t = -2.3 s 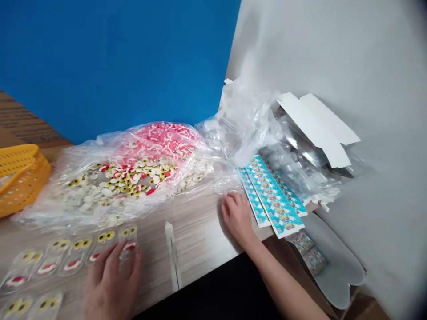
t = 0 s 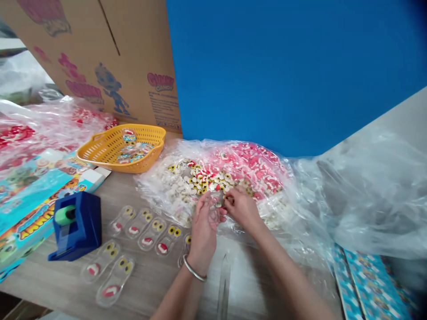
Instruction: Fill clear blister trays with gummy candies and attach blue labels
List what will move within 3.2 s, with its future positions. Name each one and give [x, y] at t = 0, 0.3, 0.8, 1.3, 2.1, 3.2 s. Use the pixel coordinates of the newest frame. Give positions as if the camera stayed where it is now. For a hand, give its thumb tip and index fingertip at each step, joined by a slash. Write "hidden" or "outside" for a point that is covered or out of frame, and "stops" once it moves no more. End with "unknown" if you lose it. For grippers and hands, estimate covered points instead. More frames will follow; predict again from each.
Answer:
clear blister tray: [216, 210] [217, 209] [216, 213] [217, 213] [216, 213] [232, 221]
yellow gummy eyes: hidden hidden hidden [215, 204] [216, 204] [232, 212]
left hand: [211, 200]/[209, 193] [215, 202]/[218, 198] [216, 202]/[216, 197] [216, 205]/[216, 197] [217, 204]/[214, 197] [234, 212]/[234, 206]
right hand: [228, 199]/[225, 200] [224, 205]/[216, 203] [225, 190]/[224, 191] [222, 204]/[219, 206] [218, 178]/[213, 174] [234, 234]/[230, 232]

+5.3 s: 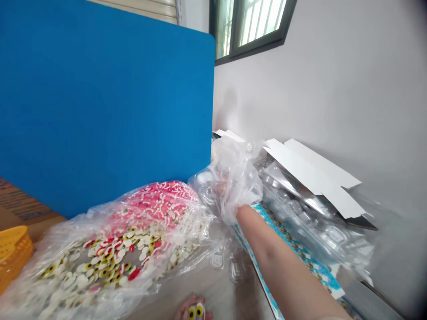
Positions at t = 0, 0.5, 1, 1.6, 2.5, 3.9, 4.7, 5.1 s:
clear blister lid: hidden hidden hidden [214, 296] outside outside outside outside
yellow gummy eyes: hidden [196, 308] [192, 319] outside outside outside outside outside

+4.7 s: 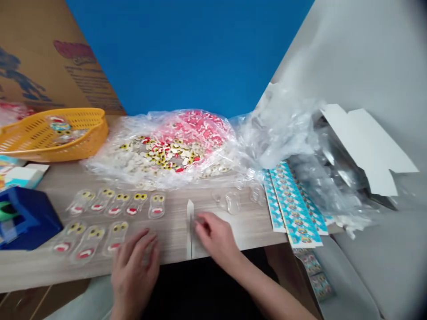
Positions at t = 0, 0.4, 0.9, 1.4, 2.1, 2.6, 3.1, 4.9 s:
clear blister tray: [232, 202] [228, 201] [227, 204] [232, 206] [177, 167] [171, 169] [171, 166] [172, 171]
yellow gummy eyes: hidden hidden hidden hidden hidden [180, 151] [166, 161] hidden
left hand: [154, 245]/[155, 237] [219, 209]/[218, 197] [216, 210]/[216, 205] [223, 211]/[224, 208] [170, 160]/[169, 160] [161, 163]/[171, 164] [165, 164]/[174, 166] unknown
right hand: [198, 224]/[196, 219] [233, 211]/[231, 207] [257, 204]/[256, 198] [254, 205]/[252, 205] [194, 162]/[189, 164] [186, 156]/[184, 156] [180, 160]/[175, 161] [184, 171]/[178, 170]

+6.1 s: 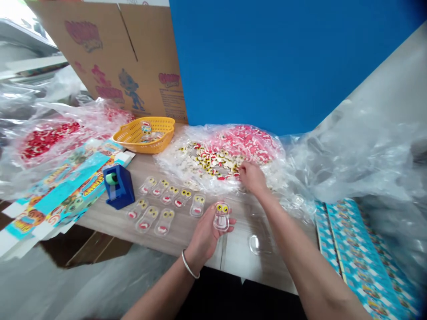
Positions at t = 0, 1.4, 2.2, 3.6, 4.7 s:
clear blister tray: [222, 217] [177, 235] [177, 231] [177, 231] [178, 226]
clear blister lid: hidden [263, 233] [273, 233] [178, 229] [179, 226]
yellow gummy eyes: [222, 209] [181, 225] [181, 222] stops
red and white gummy mouth: [242, 169] [177, 240] [175, 237] stops
left hand: [217, 205]/[223, 204] [169, 252]/[170, 247] [218, 250]/[219, 248] [174, 251]/[169, 240] [181, 246]/[180, 235]
right hand: [242, 171]/[238, 173] [191, 227]/[188, 223] [282, 248]/[284, 245] [179, 217]/[177, 222] [186, 220]/[186, 219]

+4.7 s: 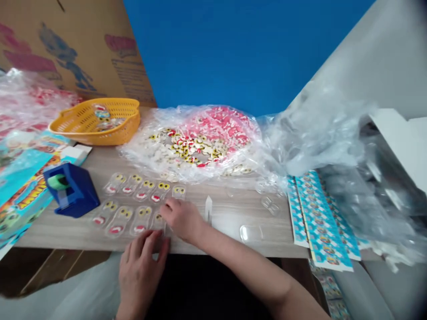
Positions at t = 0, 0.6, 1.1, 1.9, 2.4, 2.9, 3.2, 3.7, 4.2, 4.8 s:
clear blister tray: hidden [272, 204] [268, 199] [208, 174] [200, 165] [203, 166] [207, 168] [205, 169] stops
clear blister lid: [251, 233] [251, 233] [234, 209] stops
yellow gummy eyes: hidden hidden hidden hidden hidden [209, 154] [205, 160] [205, 162] [202, 163] [198, 164]
left hand: [164, 241]/[161, 231] [239, 232]/[240, 226] [225, 208]/[223, 213] [199, 161]/[200, 158] [199, 161]/[196, 156] [201, 165]/[197, 158] [206, 163]/[203, 156] [199, 161]/[201, 158] [202, 163]/[202, 158] [196, 164]/[195, 160]
right hand: [166, 214]/[166, 213] [271, 231]/[268, 227] [266, 205]/[263, 203] [222, 162]/[217, 161] [215, 155]/[214, 158] [211, 156]/[208, 157] [205, 158]/[205, 159] [208, 163]/[203, 161] [208, 166]/[205, 165] [216, 164]/[209, 162]

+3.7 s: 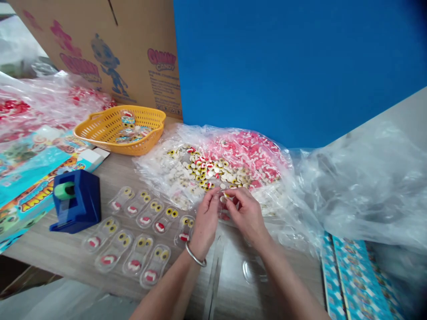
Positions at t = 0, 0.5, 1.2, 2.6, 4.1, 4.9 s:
clear blister tray: [223, 204] [222, 205] [221, 203] [222, 221] [213, 264] [196, 251]
clear blister lid: [252, 270] [252, 270] [252, 270] [252, 270] [212, 262] [195, 250]
yellow gummy eyes: [225, 196] [220, 196] [216, 195] [224, 213] [214, 254] hidden
red and white gummy mouth: hidden hidden hidden [222, 229] [213, 283] hidden
left hand: [219, 194]/[221, 188] [221, 198]/[222, 188] [215, 196]/[213, 188] [226, 215]/[224, 204] [219, 259]/[215, 246] [203, 255]/[209, 243]
right hand: [229, 199]/[223, 195] [228, 201]/[223, 199] [237, 201]/[229, 196] [252, 231]/[247, 232] [219, 269]/[218, 271] [214, 239]/[216, 231]

